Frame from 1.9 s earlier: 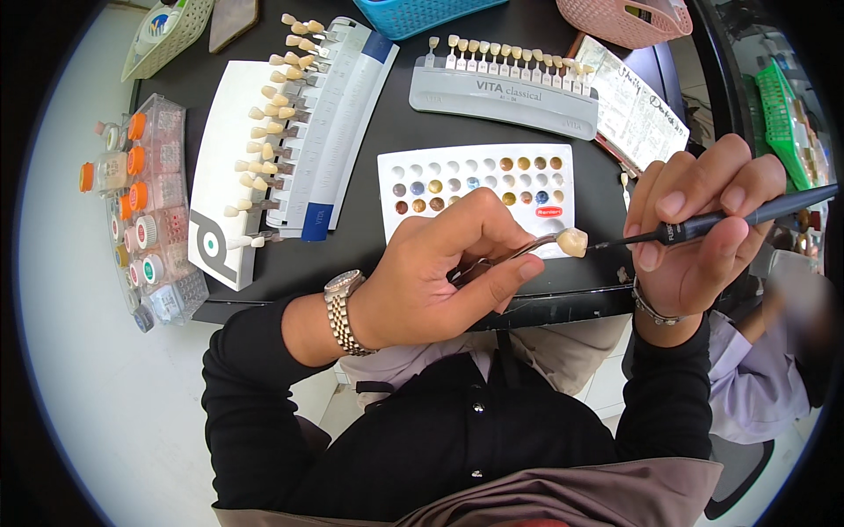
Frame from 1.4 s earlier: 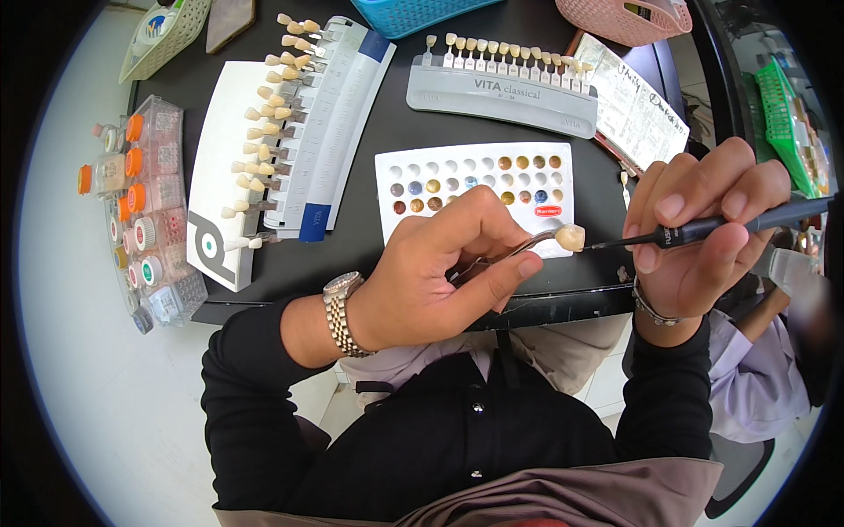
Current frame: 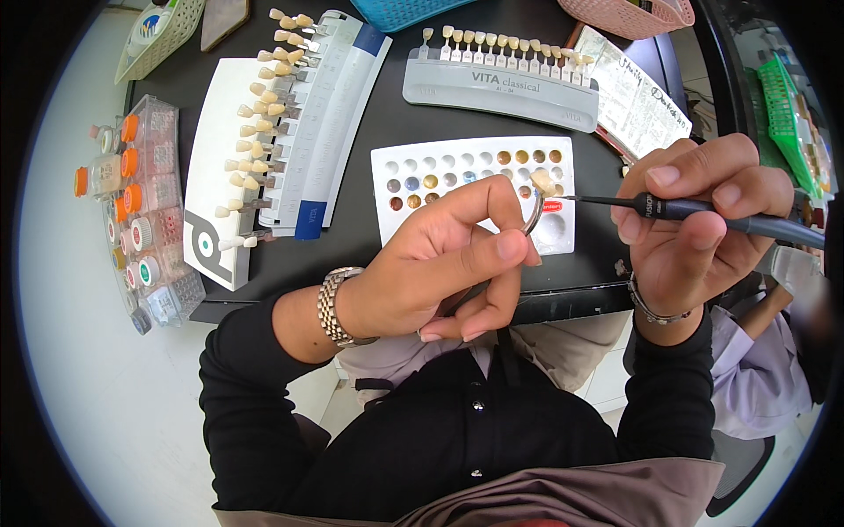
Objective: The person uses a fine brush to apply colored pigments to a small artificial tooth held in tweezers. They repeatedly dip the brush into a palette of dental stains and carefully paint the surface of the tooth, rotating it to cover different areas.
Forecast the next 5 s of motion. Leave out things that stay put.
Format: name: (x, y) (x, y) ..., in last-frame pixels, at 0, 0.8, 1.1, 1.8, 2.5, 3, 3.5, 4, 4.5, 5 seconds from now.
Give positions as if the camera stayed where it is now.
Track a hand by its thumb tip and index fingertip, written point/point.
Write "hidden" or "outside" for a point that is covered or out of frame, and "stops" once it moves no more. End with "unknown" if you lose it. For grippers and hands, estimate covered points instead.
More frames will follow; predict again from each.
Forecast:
fine brush with dark handle: (699, 212) (701, 219) (703, 225) (707, 245) (704, 248) (702, 251) (702, 253) (702, 249) (711, 247) (694, 211)
curved metal tweezers: (485, 283) (524, 248) (529, 245) (502, 268) (495, 270) (493, 272) (491, 275) (492, 274) (491, 273) (483, 288)
small artificial tooth: (543, 182) (549, 198) (551, 200) (561, 227) (564, 235) (567, 240) (567, 244) (569, 243) (568, 236) (547, 189)
left hand: (509, 233)/(519, 255) (517, 247)/(514, 262) (520, 254)/(514, 262) (523, 271)/(524, 267) (523, 281)/(524, 268) (529, 284)/(512, 282) (531, 289)/(512, 284) (535, 289)/(517, 284) (533, 280)/(516, 279) (515, 241)/(519, 265)
right hand: (716, 242)/(725, 190) (715, 249)/(725, 192) (717, 270)/(728, 197) (720, 300)/(735, 227) unknown

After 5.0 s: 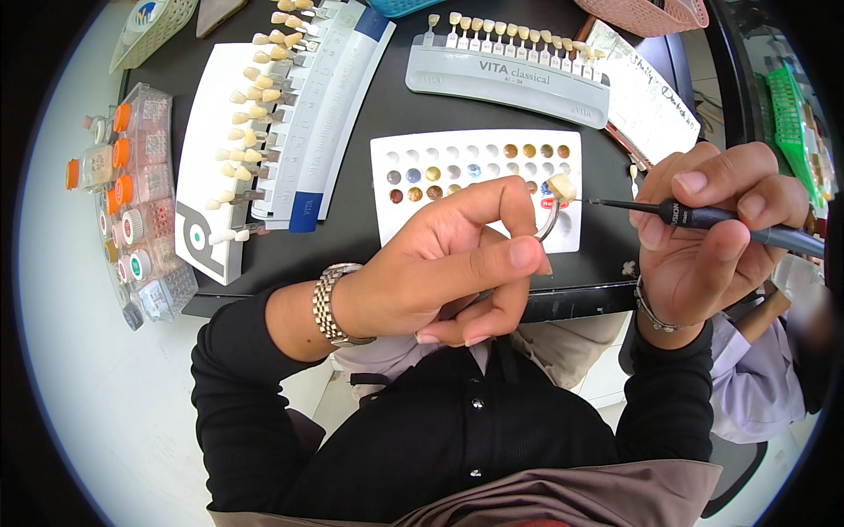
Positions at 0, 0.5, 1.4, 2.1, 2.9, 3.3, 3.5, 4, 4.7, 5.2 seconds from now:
fine brush with dark handle: (715, 220) (703, 216) (693, 179) (674, 179) (672, 174) (671, 178) (713, 146) (675, 119) (671, 124) (699, 128)
curved metal tweezers: (491, 290) (492, 291) (483, 256) (485, 261) (487, 260) (483, 259) (482, 248) (486, 244) (505, 256) (511, 280)
small artificial tooth: (562, 187) (564, 189) (534, 154) (537, 158) (537, 159) (531, 158) (524, 149) (526, 130) (553, 141) (573, 175)
left hand: (527, 242)/(528, 266) (527, 240)/(531, 266) (494, 193)/(522, 266) (499, 198)/(519, 275) (501, 198)/(520, 274) (495, 196)/(519, 274) (492, 191)/(512, 264) (492, 181)/(515, 233) (511, 192)/(533, 259) (527, 214)/(555, 262)
right hand: (737, 241)/(746, 201) (726, 239)/(742, 196) (710, 191)/(721, 160) (689, 194)/(708, 159) (690, 193)/(708, 154) (698, 187)/(708, 160) (716, 148)/(713, 126) (628, 137)/(636, 123) (610, 145)/(620, 129) (686, 124)/(692, 104)

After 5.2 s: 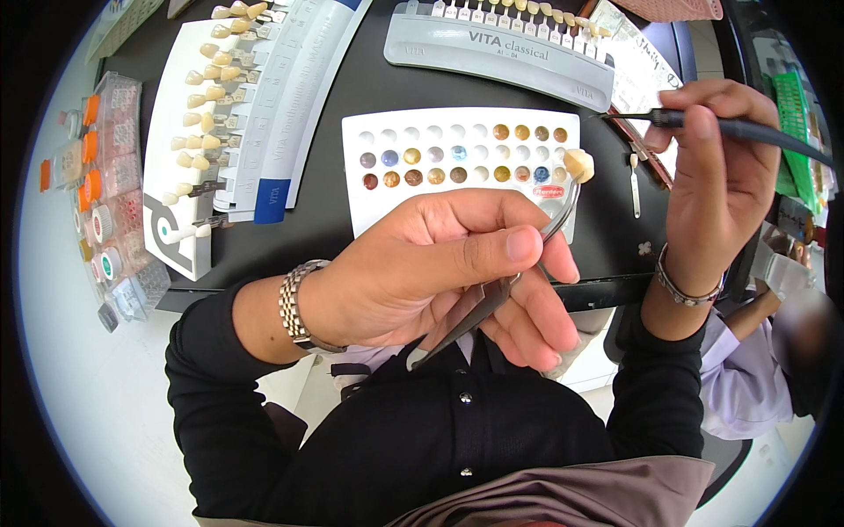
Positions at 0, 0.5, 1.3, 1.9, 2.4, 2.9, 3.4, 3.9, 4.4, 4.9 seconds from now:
fine brush with dark handle: (719, 126) (720, 201) (709, 203) (708, 197) (707, 196) (705, 192) (699, 198) (700, 204) (718, 200) (698, 200)
curved metal tweezers: (501, 283) (479, 278) (480, 278) (480, 275) stops
left hand: (523, 209)/(552, 263) (502, 199)/(511, 269) stops
right hand: (705, 120)/(713, 99) (744, 220)/(755, 193) (726, 224)/(746, 194) (727, 219)/(744, 186) (722, 217)/(747, 187) (718, 212)/(742, 183) (718, 221)/(743, 188) (715, 220)/(742, 194) (740, 248)/(751, 185) (723, 243)/(733, 169)

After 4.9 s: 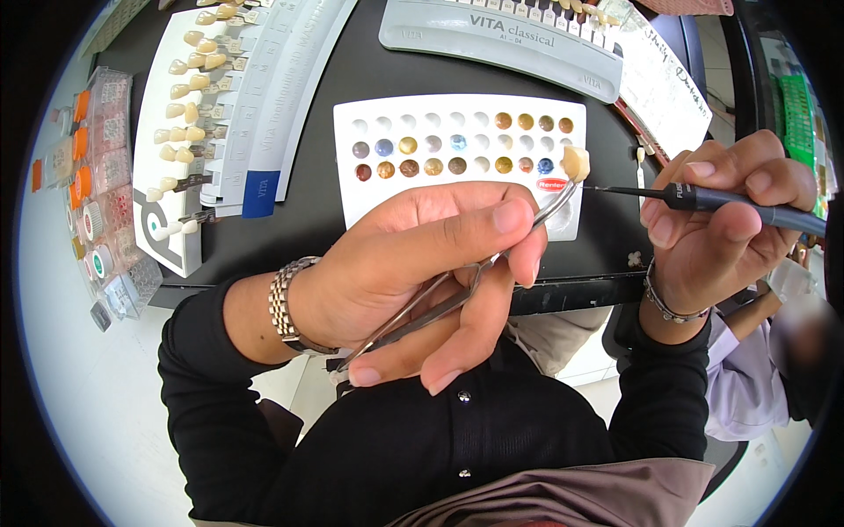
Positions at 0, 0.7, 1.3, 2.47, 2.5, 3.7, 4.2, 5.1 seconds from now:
fine brush with dark handle: (712, 200) (711, 202) (716, 199) (713, 201) (714, 201) (711, 91) (680, 89) (654, 81)
curved metal tweezers: (479, 270) (480, 271) (481, 272) (483, 279) (484, 279) (471, 271) (459, 228) (463, 223)
small artificial tooth: (575, 163) (577, 165) (579, 167) (581, 174) (582, 174) (562, 163) (548, 137) (547, 133)
right hand: (739, 249)/(749, 168) (735, 254)/(755, 175) (744, 249)/(756, 170) (750, 222)/(748, 165) (749, 220)/(746, 164) (742, 115)/(716, 70) (686, 94)/(678, 45) (607, 104)/(621, 70)

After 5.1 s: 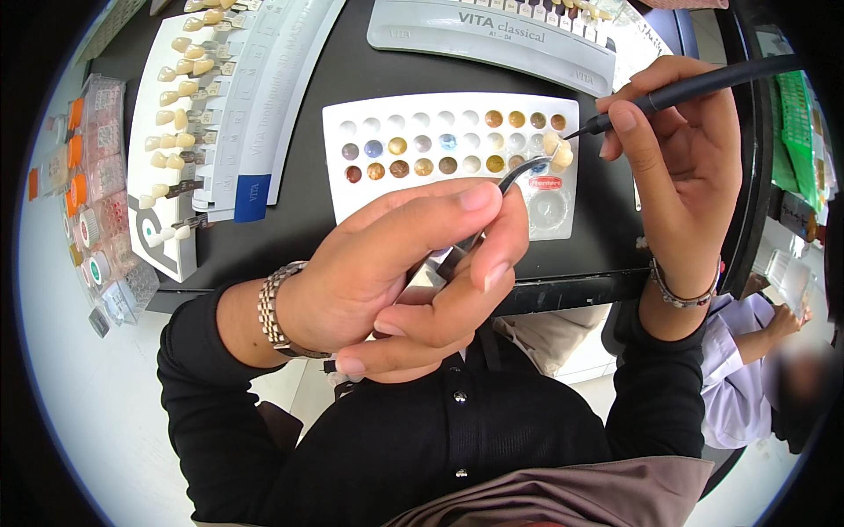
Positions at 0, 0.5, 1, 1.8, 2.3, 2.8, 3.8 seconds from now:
fine brush with dark handle: (679, 92) (680, 92) (708, 161) (700, 163) (704, 164) (707, 170) (692, 118)
right hand: (626, 114)/(643, 77) (627, 112)/(642, 77) (752, 171)/(751, 128) (741, 177)/(744, 131) (746, 181)/(749, 137) (746, 181)/(751, 138) (634, 122)/(655, 100)

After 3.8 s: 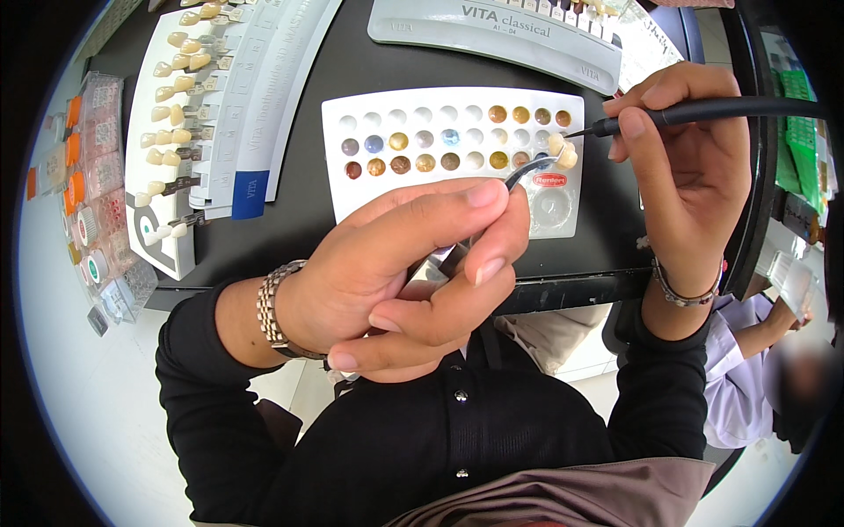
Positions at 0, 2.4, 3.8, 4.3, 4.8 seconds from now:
fine brush with dark handle: (692, 111) (708, 163) (696, 186) (707, 187) (699, 180)
right hand: (634, 115)/(655, 93) (743, 170)/(750, 138) (737, 230)/(764, 158) (749, 223)/(769, 171) (745, 203)/(759, 154)

